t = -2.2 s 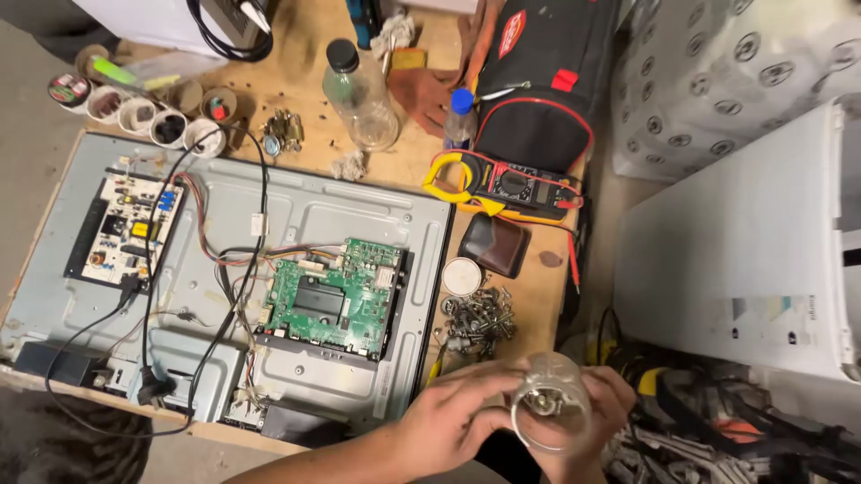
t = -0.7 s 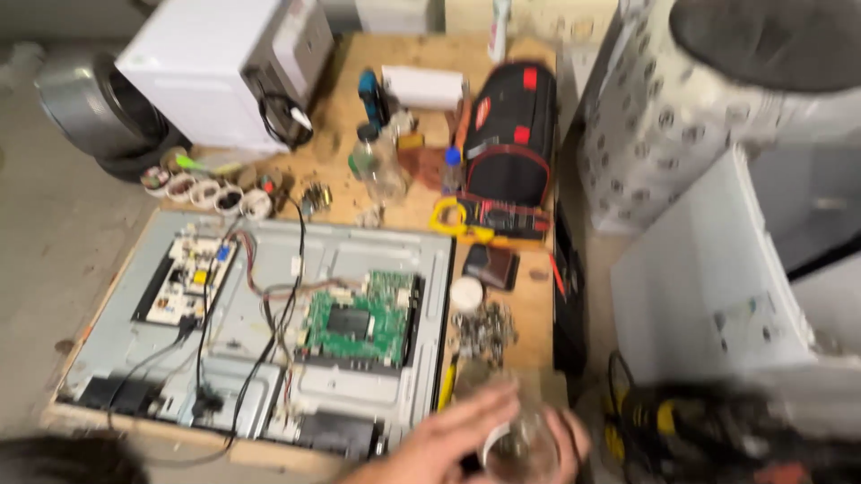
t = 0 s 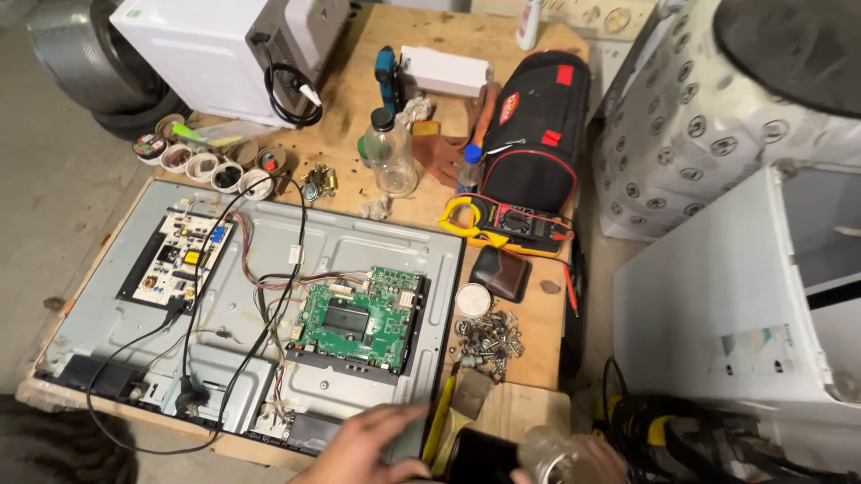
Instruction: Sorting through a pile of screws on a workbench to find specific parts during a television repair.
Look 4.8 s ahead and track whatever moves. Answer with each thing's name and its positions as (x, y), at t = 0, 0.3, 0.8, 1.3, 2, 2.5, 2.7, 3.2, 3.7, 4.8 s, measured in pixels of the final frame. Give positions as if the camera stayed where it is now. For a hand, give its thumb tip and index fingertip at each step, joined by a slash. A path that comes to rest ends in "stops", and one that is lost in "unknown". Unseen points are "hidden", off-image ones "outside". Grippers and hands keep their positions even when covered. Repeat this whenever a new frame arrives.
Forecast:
clear plastic jar: (554, 458) (567, 397) (552, 315) stops
left hand: (429, 475)/(427, 406) (406, 436)/(404, 411) (446, 355)/(441, 348) (450, 357)/(454, 330) (445, 386)/(443, 378) (466, 394)/(466, 388) (472, 411)/(487, 404) (462, 367)/(466, 346) (469, 383)/(479, 370) (488, 329)/(486, 303)
right hand: (519, 478)/(538, 436) (544, 416)/(581, 380) (536, 336)/(566, 300) (535, 379)/(563, 357) (494, 372)/(487, 354) (488, 418)/(484, 411) (503, 435)/(482, 433) (502, 407)/(506, 384) (487, 397)/(489, 391) (491, 389)/(507, 392)

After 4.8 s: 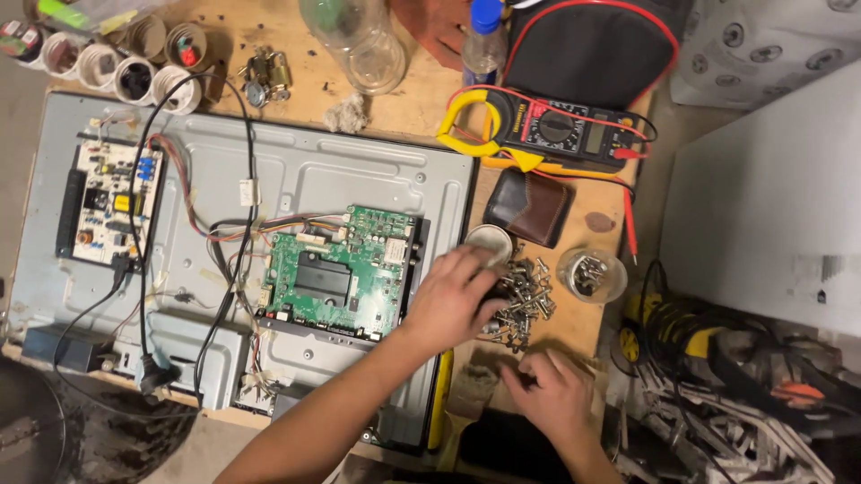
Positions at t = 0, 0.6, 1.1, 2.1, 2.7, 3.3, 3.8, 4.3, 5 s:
white jar lid: (488, 243) (494, 235) (478, 236) (489, 224) stops
left hand: (505, 302)/(504, 268) (495, 268)/(500, 250) (468, 228)/(475, 200) (515, 315)/(517, 270) (503, 329)/(521, 273) (480, 284)/(497, 267) (481, 319)/(497, 279) (459, 312)/(457, 293) (464, 289)/(468, 253)
right hand: (508, 364)/(528, 372) (475, 381)/(522, 370) (479, 380)/(525, 376) stops

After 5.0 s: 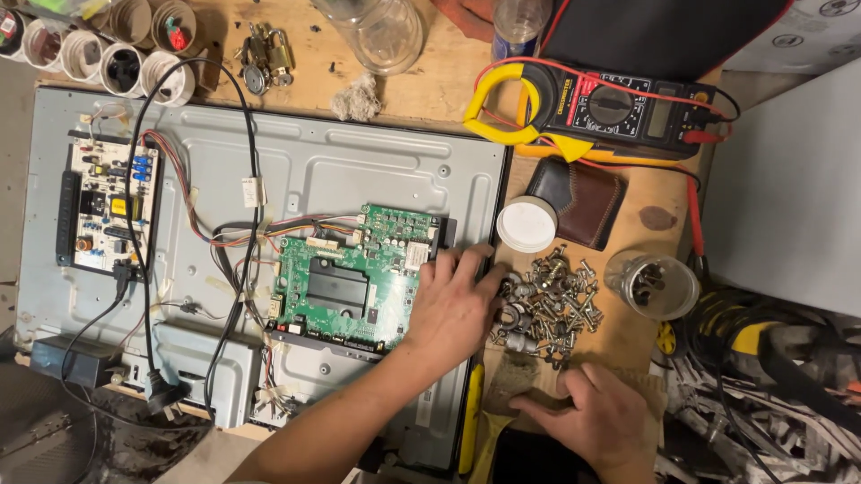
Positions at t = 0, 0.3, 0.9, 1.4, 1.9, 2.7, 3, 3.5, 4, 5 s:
white jar lid: (526, 223) (526, 223) (526, 223) (526, 223) (526, 223) (526, 223) (526, 223) (530, 258) (526, 226) (581, 190)
left hand: (497, 300)/(501, 260) (492, 299)/(497, 282) (494, 301)/(498, 293) (501, 356)/(516, 313) (499, 330)/(500, 300) (482, 338)/(487, 317) (511, 344)/(512, 335) (577, 356)/(549, 271) (521, 263)/(523, 226) (569, 183)/(564, 156)
right hand: (520, 401)/(570, 395) (520, 400)/(571, 400) (521, 398)/(571, 401) (517, 399)/(567, 398) (516, 401)/(573, 407) (560, 366)/(565, 358) (560, 368)/(563, 360) (560, 373)/(570, 376) (559, 371)/(562, 361) (559, 369)/(564, 360)

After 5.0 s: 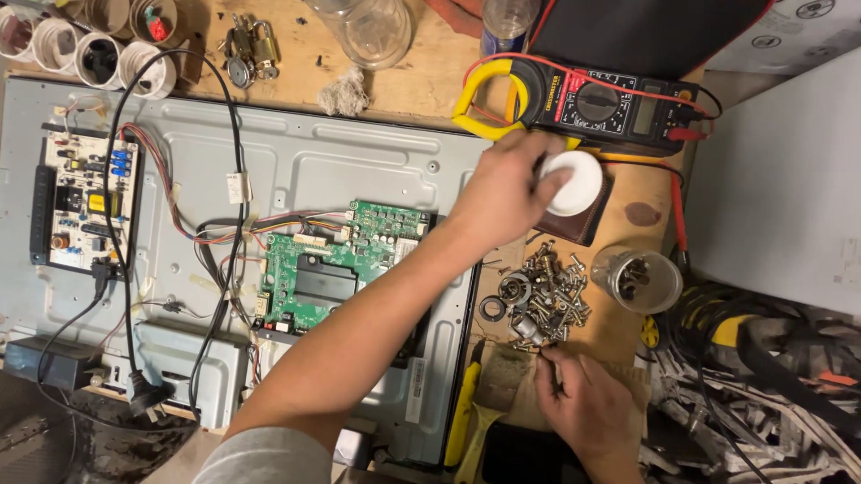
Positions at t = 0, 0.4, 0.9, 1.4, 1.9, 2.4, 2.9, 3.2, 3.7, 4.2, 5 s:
left hand: (558, 175)/(554, 148) (534, 336)/(555, 287) (506, 283)/(527, 262) (507, 295)/(528, 282) (508, 281)/(536, 249) (516, 289)/(543, 251) (642, 304)/(684, 290) (640, 287)/(676, 273) (641, 278)/(676, 259) (531, 346)/(569, 295) (568, 320)/(577, 291)
right hand: (548, 360)/(553, 351) (547, 363)/(563, 371) (549, 364)/(562, 371) (550, 365)/(562, 370) (549, 364)/(561, 371) (551, 367)/(562, 374) (548, 366)/(562, 373) (551, 365)/(564, 371) (549, 364)/(562, 372) (550, 366)/(564, 371) (550, 376)/(567, 386)

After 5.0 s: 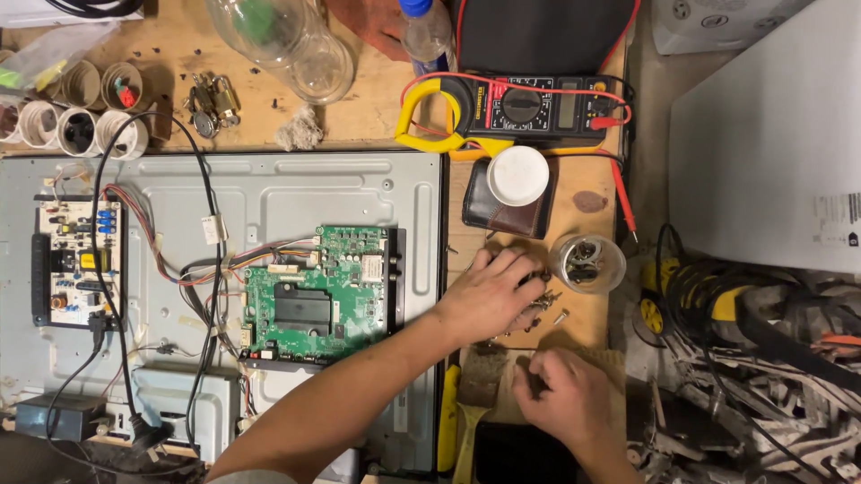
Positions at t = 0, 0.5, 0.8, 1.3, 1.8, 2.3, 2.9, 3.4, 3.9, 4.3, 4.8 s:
small bunch of picked screws: hidden hidden hidden (583, 372) (538, 359) (546, 410) hidden hidden hidden hidden hidden
left hand: (531, 311)/(536, 282) (505, 263)/(507, 252) (505, 268)/(507, 259) (514, 308)/(515, 295) (506, 361)/(543, 355) (496, 404)/(515, 394) (465, 357)/(468, 348) (505, 349)/(507, 274) (485, 321)/(486, 305) (480, 342)/(473, 253) (508, 317)/(506, 275)
right hand: (522, 368)/(538, 376) (572, 375)/(579, 369) (605, 368)/(611, 354) (593, 372)/(582, 382) (551, 360)/(542, 371) (555, 379)/(513, 395) (555, 402)/(554, 401) (531, 361)/(543, 382) (532, 359)/(543, 376) stops

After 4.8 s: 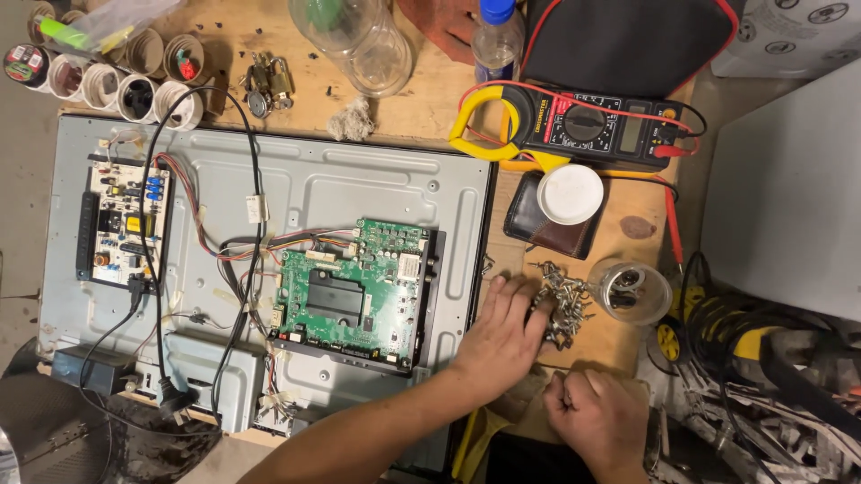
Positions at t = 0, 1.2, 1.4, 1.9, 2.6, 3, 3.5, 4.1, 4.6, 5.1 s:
left hand: (541, 334)/(546, 293) (517, 321)/(530, 302) (520, 314)/(531, 300) (610, 314)/(621, 291) (543, 352)/(559, 323) (533, 326)/(547, 321) (593, 303)/(591, 295) (534, 322)/(531, 313) (620, 309)/(633, 294) (509, 357)/(520, 326)

